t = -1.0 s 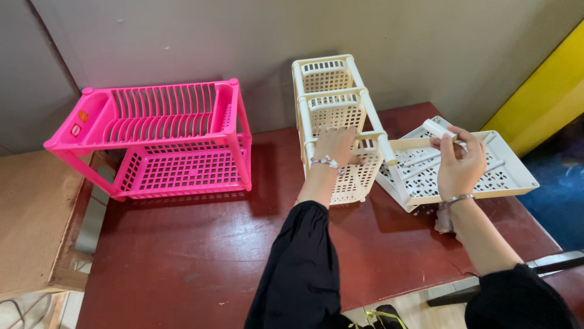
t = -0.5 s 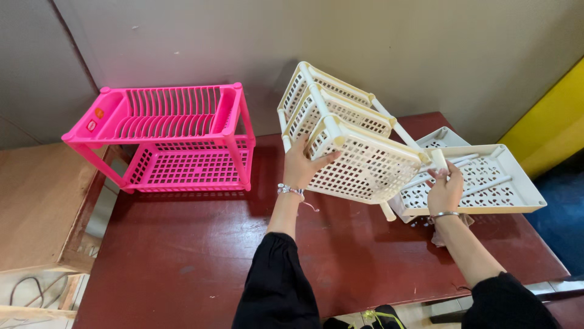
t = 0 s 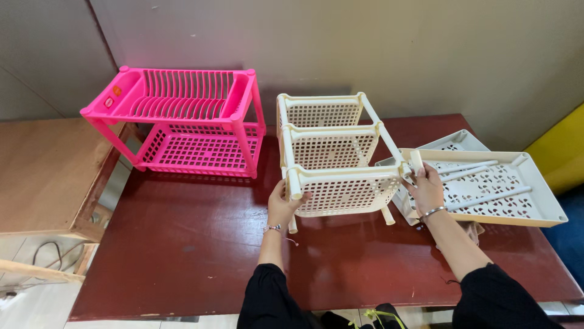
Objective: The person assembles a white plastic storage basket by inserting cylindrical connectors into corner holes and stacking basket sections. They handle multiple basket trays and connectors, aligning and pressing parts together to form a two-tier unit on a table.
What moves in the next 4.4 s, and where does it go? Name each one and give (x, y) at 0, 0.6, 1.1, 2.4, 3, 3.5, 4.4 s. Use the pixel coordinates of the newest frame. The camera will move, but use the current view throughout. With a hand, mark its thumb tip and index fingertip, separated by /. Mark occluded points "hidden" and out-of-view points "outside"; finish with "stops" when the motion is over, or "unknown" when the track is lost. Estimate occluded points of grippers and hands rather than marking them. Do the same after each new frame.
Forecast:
cream three-tier plastic rack: (336, 155) (333, 155) (329, 152) (327, 154) (325, 156) (323, 157) (325, 138)
short cream cylindrical connector: (416, 163) (402, 171) (409, 197) (397, 185) (398, 185) (404, 191) (399, 209)
left hand: (311, 196)/(295, 179) (315, 210)/(262, 198) (380, 186)/(358, 181) (378, 187)/(357, 185) (376, 188)/(357, 183) (375, 193)/(359, 187) (293, 195)/(282, 176)
right hand: (422, 169)/(417, 162) (407, 178)/(407, 171) (407, 204)/(418, 199) (405, 179)/(389, 188) (402, 178)/(395, 190) (404, 179)/(392, 191) (389, 167)/(389, 169)

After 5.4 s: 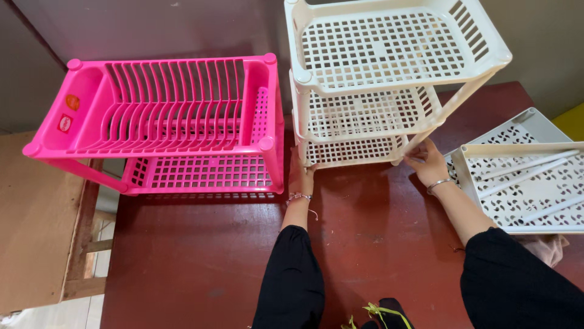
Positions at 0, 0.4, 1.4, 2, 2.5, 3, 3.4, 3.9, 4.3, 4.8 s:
cream three-tier plastic rack: (370, 101) (369, 88) stops
white pinwheel-pattern tray with yellowed side: (534, 189) (549, 185) (523, 176) (500, 158) (473, 155) (497, 124) (526, 128) (518, 111) (467, 131) (416, 167)
bunch of white plastic rods: (534, 183) (534, 183) (534, 183) (534, 183) (519, 214) (502, 176) (498, 180) (523, 185) (517, 187) (515, 166)
left hand: (317, 164)/(297, 143) (332, 171)/(313, 164) (481, 216)/(470, 199) (497, 203)/(458, 184) (468, 220)/(445, 182) (497, 201)/(477, 161) (548, 195)/(561, 154) (548, 192)/(578, 157) (486, 203)/(472, 167) (411, 233)/(386, 197)
right hand: (406, 158)/(418, 137) (481, 177)/(479, 157) outside outside (546, 242)/(542, 194) (528, 195)/(527, 165) (521, 188)/(510, 167) (541, 189)/(528, 183) (542, 191)/(530, 174) (530, 255)/(547, 231)

